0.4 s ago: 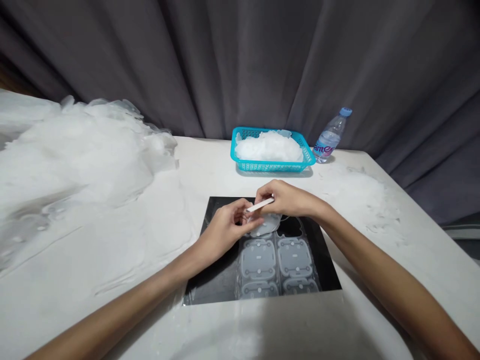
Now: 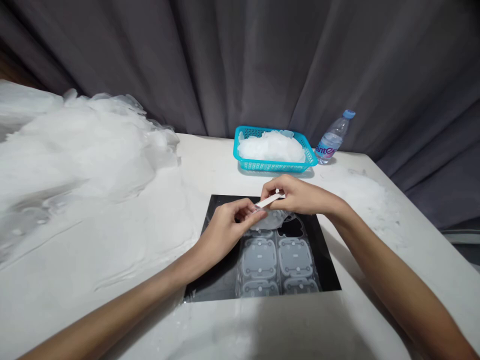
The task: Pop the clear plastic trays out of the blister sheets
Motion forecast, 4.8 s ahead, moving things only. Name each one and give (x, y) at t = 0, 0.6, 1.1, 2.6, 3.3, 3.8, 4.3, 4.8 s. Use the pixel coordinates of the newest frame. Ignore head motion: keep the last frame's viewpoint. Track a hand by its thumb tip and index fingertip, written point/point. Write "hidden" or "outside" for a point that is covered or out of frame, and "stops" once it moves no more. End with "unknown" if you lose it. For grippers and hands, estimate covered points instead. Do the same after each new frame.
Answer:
white craft knife: (270, 200) (284, 186) (295, 203) (279, 199) (286, 180) (304, 218) (302, 193) (288, 141)
clear plastic tray: (267, 218) (267, 212) (265, 212) (256, 217) (256, 208) (266, 206) (273, 185) (268, 140)
left hand: (268, 212)/(255, 223) (264, 224)/(259, 231) (263, 220)/(261, 223) (267, 204)/(260, 201) (260, 210)/(261, 209) (253, 209)/(253, 208) (266, 237)/(265, 207) (263, 246)/(260, 216)
right hand: (265, 208)/(267, 211) (268, 191)/(271, 197) (282, 215)/(284, 218) (271, 205)/(269, 205) (287, 184)/(281, 182) (278, 211)/(281, 210) (287, 178)/(289, 179) (276, 134)/(281, 140)

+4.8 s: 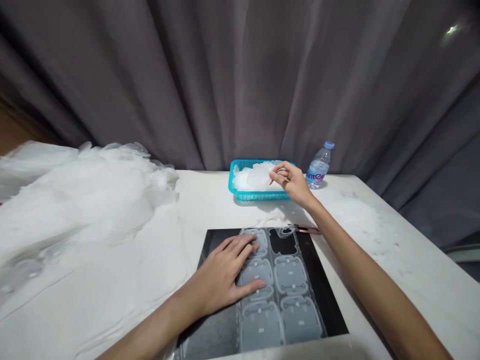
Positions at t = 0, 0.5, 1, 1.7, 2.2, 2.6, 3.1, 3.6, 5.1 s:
white craft knife: (281, 174) (285, 193) (291, 251) (289, 253) (294, 263) (296, 255) (294, 270) (289, 253) (273, 252)
clear plastic tray: (255, 242) (255, 242) (255, 242) (255, 242) (255, 242) (255, 242) (255, 242) (256, 241) (255, 272)
left hand: (264, 284)/(260, 249) (261, 288)/(262, 244) (259, 281)/(263, 242) (262, 287)/(260, 242) (262, 287)/(261, 242) (261, 287)/(262, 242) (261, 279)/(262, 243) (260, 270)/(256, 224) (266, 264)/(259, 282)
right hand: (269, 169)/(275, 173) (271, 175)/(267, 190) (268, 258)/(267, 256) (266, 261)/(263, 261) (270, 261)/(267, 264) (274, 258)/(271, 258) (269, 263)/(265, 262) (262, 245)/(258, 247) (256, 239)/(257, 246)

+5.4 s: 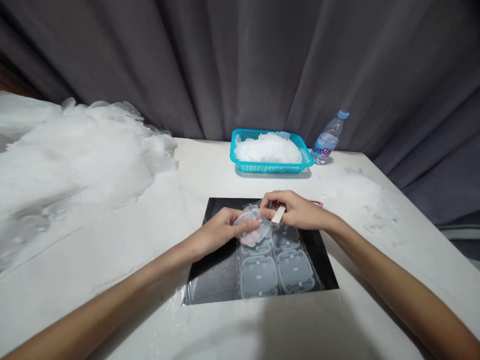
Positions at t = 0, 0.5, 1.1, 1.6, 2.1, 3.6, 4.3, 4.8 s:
white craft knife: (278, 214) (280, 218) (275, 219) (271, 196) (259, 207) (268, 216) (269, 214) (265, 217)
clear plastic tray: (252, 228) (245, 213) (249, 216) (252, 235) (241, 237) (238, 219) (241, 224) (249, 231)
left hand: (263, 222)/(259, 234) (257, 215)/(257, 216) (264, 220)/(262, 225) (266, 241)/(257, 248) (252, 229)/(245, 234) (233, 222)/(240, 217) (240, 228)/(246, 223) (253, 244)/(255, 246)
right hand: (260, 212)/(265, 217) (258, 216)/(262, 215) (266, 206)/(265, 209) (264, 203)/(262, 200) (251, 221)/(249, 227) (257, 224)/(256, 225) (258, 222)/(258, 222) (263, 221)/(260, 223)

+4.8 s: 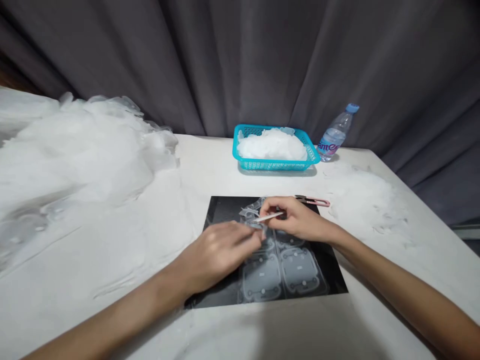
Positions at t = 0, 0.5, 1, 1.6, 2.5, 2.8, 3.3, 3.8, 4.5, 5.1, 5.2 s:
white craft knife: (269, 216) (283, 210) (282, 223) (289, 222) (289, 222) (289, 222) (289, 222) (289, 222) (289, 222) (292, 209) (303, 196)
clear plastic blister sheet: (277, 247) (277, 247) (277, 247) (277, 247) (277, 247) (277, 247) (277, 247) (277, 247) (276, 246) (266, 240) (262, 238)
clear plastic tray: (253, 232) (255, 233) (253, 229) (253, 229) (254, 226) (260, 221) (256, 218) (244, 143) hidden hidden hidden
pink-handled thread snips: (313, 200) (313, 200) (313, 200) (303, 197) (295, 196) (296, 191) (295, 180) (294, 179) (295, 180) (302, 182) (302, 182)
left hand: (257, 245)/(259, 248) (255, 228)/(252, 222) (249, 227)/(254, 225) (249, 234)/(264, 229) (255, 222)/(253, 222) (252, 220)/(255, 219) (246, 212)/(243, 211) (240, 138)/(225, 132) (271, 252)/(270, 223) (252, 237)/(251, 198) (250, 234)/(249, 196)
right hand: (267, 221)/(264, 222) (270, 213)/(268, 207) (276, 234)/(275, 229) (304, 206)/(308, 202) (291, 192)/(293, 205) (292, 189)/(291, 199) (291, 184)/(290, 184) (291, 181)/(284, 172) (293, 183)/(285, 177) (297, 216)/(301, 217) (302, 206)/(309, 211)

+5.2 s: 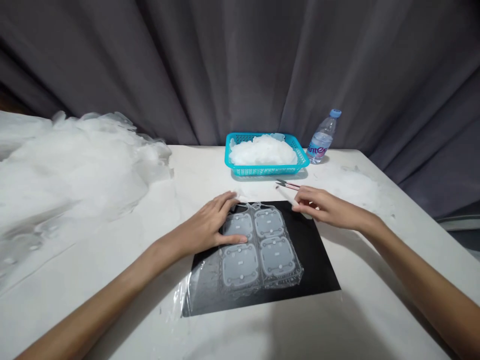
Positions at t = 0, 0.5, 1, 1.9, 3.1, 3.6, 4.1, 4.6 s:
white craft knife: (293, 201) (316, 227) (312, 238) (311, 240) (317, 236) (309, 245) (307, 207) (313, 216)
clear plastic tray: (269, 222) (269, 222) (269, 222) (269, 222) (269, 222) (269, 222) (274, 204) (265, 223)
left hand: (246, 240)/(243, 203) (276, 250)/(276, 229) (278, 252)/(274, 226) (279, 252)/(272, 223) (279, 253)/(272, 223) (279, 252)/(271, 222) (279, 250)/(266, 199) (258, 209)/(259, 235)
right hand: (293, 210)/(301, 214) (290, 232)/(289, 232) (288, 243)/(284, 242) (287, 241)/(283, 243) (293, 239)/(289, 242) (286, 242)/(274, 234) (286, 197)/(282, 201) (279, 223)/(273, 228)

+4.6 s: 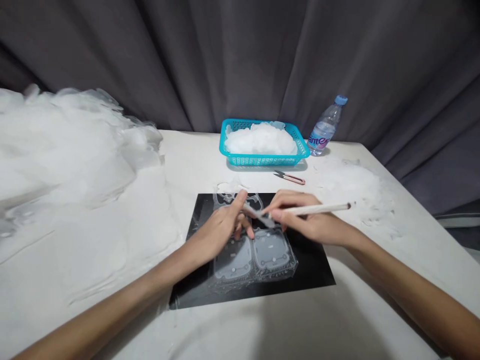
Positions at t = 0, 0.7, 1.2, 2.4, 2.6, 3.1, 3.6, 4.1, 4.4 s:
white craft knife: (311, 209) (262, 211) (267, 204) (280, 210) (273, 221) (276, 225) (274, 229) (282, 206) (273, 225)
clear plastic tray: (259, 216) (250, 234) (250, 232) (247, 231) (246, 232) (245, 231) (253, 235) (245, 234) (243, 229)
left hand: (252, 201)/(253, 228) (256, 227)/(246, 222) (253, 225)/(244, 228) (249, 218)/(240, 219) (250, 222)/(247, 215) (257, 229)/(253, 231) (255, 241)/(257, 244) (256, 228)/(254, 226) (251, 225)/(248, 217)
right hand: (274, 216)/(268, 221) (250, 218)/(252, 221) (245, 219)/(256, 220) (264, 210)/(257, 205) (262, 221)/(261, 222) (268, 226)/(267, 229) (268, 229)/(270, 230) (271, 209)/(261, 202) (261, 219)/(262, 220)

